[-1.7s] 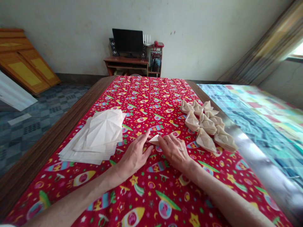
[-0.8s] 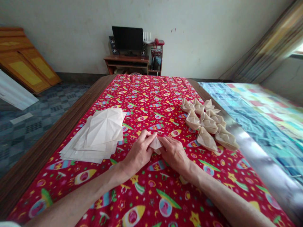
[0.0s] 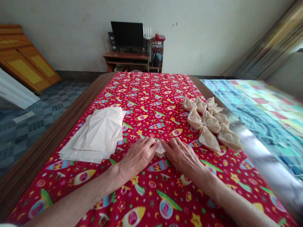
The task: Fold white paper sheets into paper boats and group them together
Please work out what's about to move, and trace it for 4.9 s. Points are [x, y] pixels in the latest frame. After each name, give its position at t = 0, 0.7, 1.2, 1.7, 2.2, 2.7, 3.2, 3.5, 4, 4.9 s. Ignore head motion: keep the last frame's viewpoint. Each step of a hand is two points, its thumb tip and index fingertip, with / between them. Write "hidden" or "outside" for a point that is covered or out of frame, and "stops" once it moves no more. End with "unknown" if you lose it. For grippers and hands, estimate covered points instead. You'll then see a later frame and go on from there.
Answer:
left hand: [156, 149]/[160, 146] [156, 154]/[158, 151] [153, 160]/[162, 154] [153, 162]/[160, 156] [156, 151]/[156, 151] [154, 147]/[151, 150] [154, 147]/[151, 149] [152, 145]/[150, 146] [152, 142]/[154, 144] [156, 154]/[152, 158]
right hand: [168, 150]/[162, 143] [168, 154]/[160, 148] [171, 157]/[161, 151] [171, 159]/[162, 154] [166, 153]/[163, 153] [163, 146]/[166, 149] [164, 147]/[168, 149] [166, 145]/[169, 150] [159, 154]/[162, 159] [165, 156]/[163, 158]

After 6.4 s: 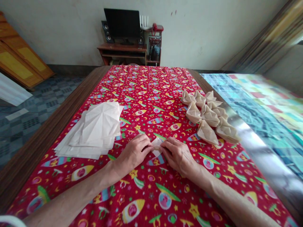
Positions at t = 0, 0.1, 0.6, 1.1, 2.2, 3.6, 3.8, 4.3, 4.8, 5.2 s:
folded white paper boat: [157, 146] [157, 146] [157, 146] [157, 147] [158, 150] [159, 139] [159, 136] [158, 140] stops
left hand: [153, 146]/[152, 149] [153, 145]/[151, 149] [154, 143]/[149, 146] [154, 145]/[147, 146] [157, 142]/[157, 145] [146, 131]/[146, 134] [142, 129]/[142, 132] [143, 136]/[151, 130] [158, 154]/[163, 141] [158, 157]/[163, 143]
right hand: [161, 148]/[161, 150] [162, 147]/[162, 150] [160, 145]/[165, 147] [161, 145]/[166, 147] [162, 144]/[160, 146] [175, 134]/[175, 139] [176, 133]/[176, 138] [173, 136]/[174, 140] [173, 136]/[173, 140] [171, 141]/[168, 137]

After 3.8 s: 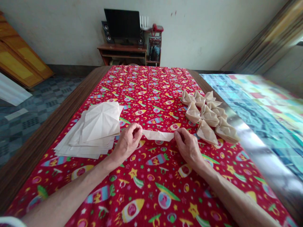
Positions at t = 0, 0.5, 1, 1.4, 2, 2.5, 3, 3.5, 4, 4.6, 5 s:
folded white paper boat: [159, 136] [157, 140] [159, 140] [158, 140] [157, 141] [156, 140] [156, 142] [155, 145] [157, 146] [158, 146] [159, 142]
left hand: [142, 129]/[142, 132] [143, 136]/[150, 130] [157, 154]/[163, 141] [157, 156]/[162, 143] [149, 157]/[155, 144] [150, 141]/[152, 137] [153, 133]/[156, 136] unknown
right hand: [175, 133]/[175, 138] [173, 136]/[173, 140] [173, 136]/[173, 140] [170, 140]/[167, 136] [167, 159]/[160, 144] [164, 143]/[162, 140] [164, 145]/[164, 147] [163, 147]/[164, 150] [163, 148]/[163, 150] [163, 149]/[163, 148] [165, 146]/[166, 143]

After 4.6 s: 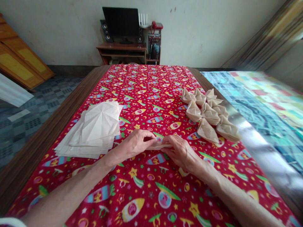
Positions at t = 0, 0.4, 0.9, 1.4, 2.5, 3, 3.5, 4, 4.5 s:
folded white paper boat: [158, 146] [159, 142] [160, 138] [161, 149] [161, 148] [165, 142] [213, 128] [209, 130] [207, 130]
left hand: [157, 140]/[156, 144] [151, 126]/[157, 129] [158, 135]/[155, 124] [159, 140]/[161, 127] [160, 144]/[159, 126] [164, 143]/[162, 128] [158, 141]/[163, 134] [157, 142]/[163, 139] [156, 142]/[163, 140]
right hand: [163, 148]/[163, 147] [165, 146]/[165, 143] [164, 148]/[164, 145] [162, 143]/[164, 148] [167, 144]/[167, 142] [170, 146]/[166, 147] [224, 123]/[219, 125] [211, 128]/[209, 133] [209, 129]/[206, 131]

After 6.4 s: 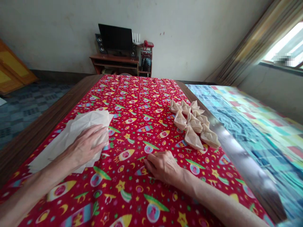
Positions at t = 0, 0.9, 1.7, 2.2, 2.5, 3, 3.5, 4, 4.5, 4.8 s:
creased white paper sheet: [90, 129] [87, 131] [87, 132] [141, 139] [143, 141] [145, 147] [146, 140] [145, 145] [144, 141] [147, 141]
left hand: [105, 139]/[108, 129] [104, 139]/[101, 130] [98, 135]/[98, 136] [145, 160]/[144, 164] [137, 177]/[145, 149] [131, 162]/[137, 160] [132, 141]/[132, 145] [132, 159]/[134, 156] [135, 154]/[136, 155] [134, 148]/[127, 158]
right hand: [147, 162]/[152, 165] [148, 162]/[153, 167] [149, 162]/[153, 167] [154, 159]/[147, 154] [160, 156]/[152, 156] [166, 162]/[160, 162] [162, 139]/[165, 146] [157, 156]/[154, 156] [159, 151]/[158, 155] [161, 143]/[166, 152]

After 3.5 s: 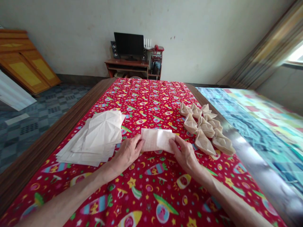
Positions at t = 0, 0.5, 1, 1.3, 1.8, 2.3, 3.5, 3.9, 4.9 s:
left hand: [143, 140]/[142, 144] [143, 158]/[144, 156] [145, 153]/[146, 155] [144, 148]/[137, 157] [144, 145]/[139, 149] [153, 154]/[160, 145] [155, 159]/[162, 149] [156, 161]/[164, 151] [153, 165]/[161, 151]
right hand: [171, 141]/[174, 149] [167, 157]/[163, 157] [168, 153]/[167, 157] [171, 145]/[175, 154] [168, 142]/[171, 148] [168, 142]/[171, 149] [169, 142]/[171, 147] [168, 142]/[171, 147] [160, 173]/[158, 151]

